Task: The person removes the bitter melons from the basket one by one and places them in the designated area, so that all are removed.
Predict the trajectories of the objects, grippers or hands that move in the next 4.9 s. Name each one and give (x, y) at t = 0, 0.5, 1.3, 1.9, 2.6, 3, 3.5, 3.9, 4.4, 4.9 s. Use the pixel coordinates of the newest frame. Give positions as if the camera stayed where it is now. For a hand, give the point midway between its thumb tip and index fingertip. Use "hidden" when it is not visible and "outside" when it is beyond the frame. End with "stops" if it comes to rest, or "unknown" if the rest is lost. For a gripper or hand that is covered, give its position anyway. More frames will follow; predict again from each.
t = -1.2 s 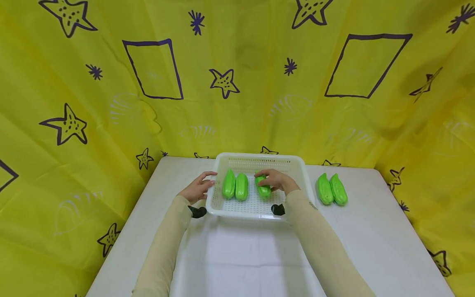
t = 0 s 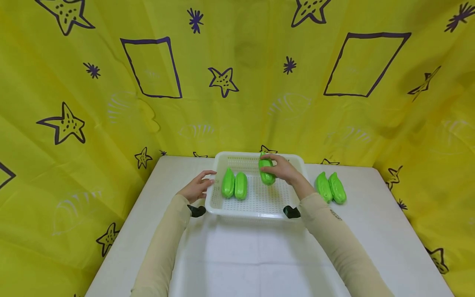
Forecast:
green bitter melon: (266, 171) (279, 170) (325, 169) (350, 177) (356, 185) (355, 187) (353, 189) stops
right hand: (264, 164) (278, 163) (325, 161) (351, 169) (356, 177) (356, 179) (353, 181) (351, 185) stops

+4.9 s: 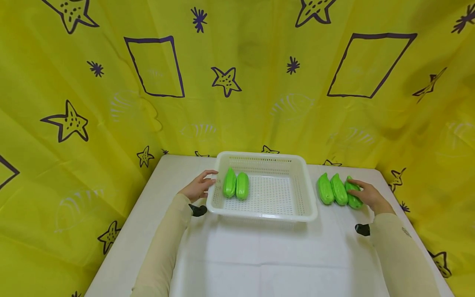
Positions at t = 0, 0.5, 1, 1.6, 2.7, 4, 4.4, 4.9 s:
right hand: (352, 186) (352, 185) (354, 184) (358, 174) (336, 157) (302, 156) (293, 158) (283, 160)

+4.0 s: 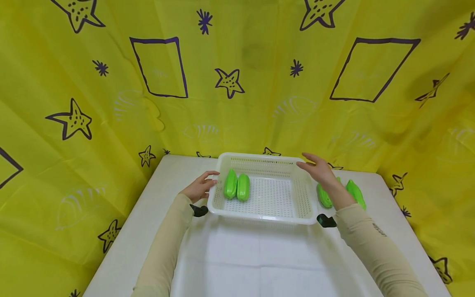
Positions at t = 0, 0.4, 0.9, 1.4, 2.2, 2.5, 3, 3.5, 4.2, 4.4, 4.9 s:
right hand: (304, 158) (294, 160) (285, 162) (277, 164) (267, 166) (264, 170) (257, 175) (252, 177) (246, 181) stops

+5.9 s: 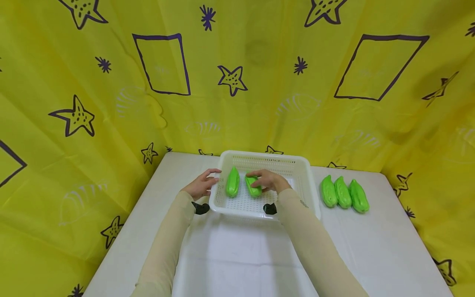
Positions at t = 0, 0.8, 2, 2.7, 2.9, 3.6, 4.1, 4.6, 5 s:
green bitter melon: (254, 186) (257, 182) (274, 168) (297, 178) (303, 182) (326, 198) (335, 207) (339, 218) (342, 224)
right hand: (252, 182) (254, 178) (273, 163) (298, 172) (305, 176) (329, 192) (338, 200) (340, 212) (342, 218)

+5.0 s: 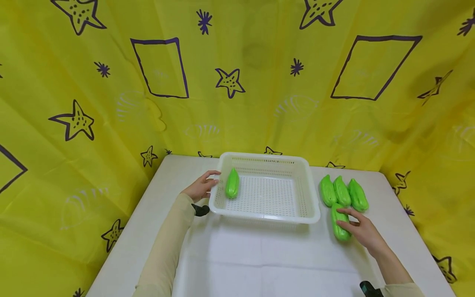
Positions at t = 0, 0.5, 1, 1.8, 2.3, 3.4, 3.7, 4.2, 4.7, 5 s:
right hand: (342, 217) (345, 220) (344, 221) (344, 221) (346, 219) (331, 166) (307, 157) (278, 150) (263, 154) (256, 158)

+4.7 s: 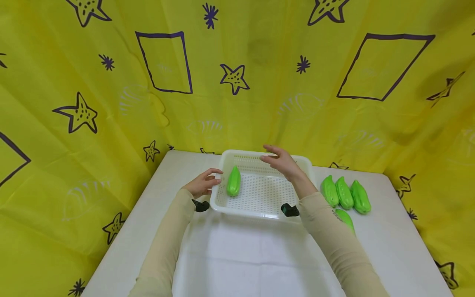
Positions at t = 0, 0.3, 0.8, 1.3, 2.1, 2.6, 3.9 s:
right hand: (266, 153) (259, 156) (253, 163) (247, 169) (241, 173) (239, 178) (239, 181)

